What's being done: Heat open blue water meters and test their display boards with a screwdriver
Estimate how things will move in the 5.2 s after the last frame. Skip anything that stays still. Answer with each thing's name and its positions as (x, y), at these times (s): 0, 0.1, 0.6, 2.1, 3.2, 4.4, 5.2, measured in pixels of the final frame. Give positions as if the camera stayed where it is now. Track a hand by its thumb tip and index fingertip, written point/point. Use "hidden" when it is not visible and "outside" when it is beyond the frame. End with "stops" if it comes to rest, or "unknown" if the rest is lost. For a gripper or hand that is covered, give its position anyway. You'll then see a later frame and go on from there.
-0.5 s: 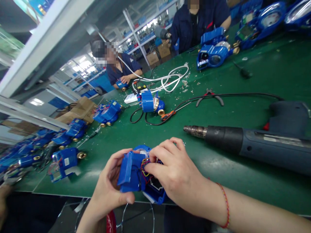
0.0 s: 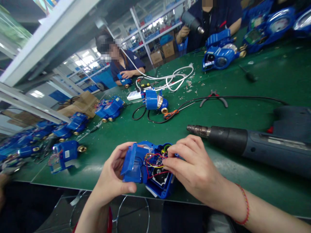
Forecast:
left hand: (135, 190)/(133, 146) (136, 191)/(133, 146) (137, 193)/(134, 146) (140, 195)/(135, 146) (144, 187)/(133, 145) (144, 203)/(133, 150) (144, 196)/(130, 151)
right hand: (167, 163)/(165, 166) (169, 162)/(167, 167) (147, 173)/(156, 175) (154, 181)/(157, 191) (156, 184)/(156, 175) (153, 181)/(154, 186) (158, 176)/(160, 185)

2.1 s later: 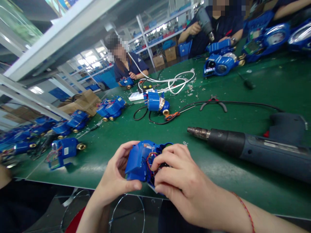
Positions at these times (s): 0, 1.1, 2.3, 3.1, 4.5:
blue display board housing: (138, 162) (139, 159) (139, 164) (139, 164) (132, 187)
left hand: (143, 189)/(138, 144) (147, 182)/(136, 143) (147, 196)/(135, 148) (147, 190)/(132, 148) (146, 214)/(120, 168)
right hand: (157, 176)/(159, 186) (159, 179)/(159, 171) (155, 177)/(156, 182) (160, 172)/(162, 181) (153, 164)/(152, 166)

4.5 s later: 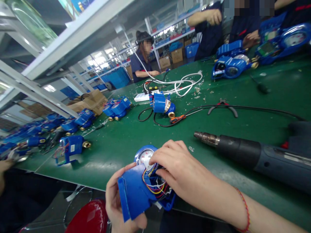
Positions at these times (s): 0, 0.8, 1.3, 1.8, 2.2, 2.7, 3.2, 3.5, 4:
blue display board housing: (135, 193) (137, 186) (139, 187) (138, 185) (140, 186) (141, 188) (141, 186) (141, 188) (138, 183)
left hand: (150, 225)/(123, 172) (143, 214)/(124, 167) (153, 214)/(127, 168) (154, 210)/(126, 169) (157, 211)/(125, 171) (164, 211)/(126, 174) (161, 207)/(127, 171) (160, 214)/(127, 171) (144, 208)/(125, 164)
right hand: (157, 169)/(156, 172) (157, 160)/(155, 168) (152, 171)/(155, 174) (154, 162)/(155, 168) (148, 177)/(154, 178) (150, 170)/(153, 177) (154, 183)/(158, 180) (157, 169)/(157, 175) (164, 158)/(160, 161)

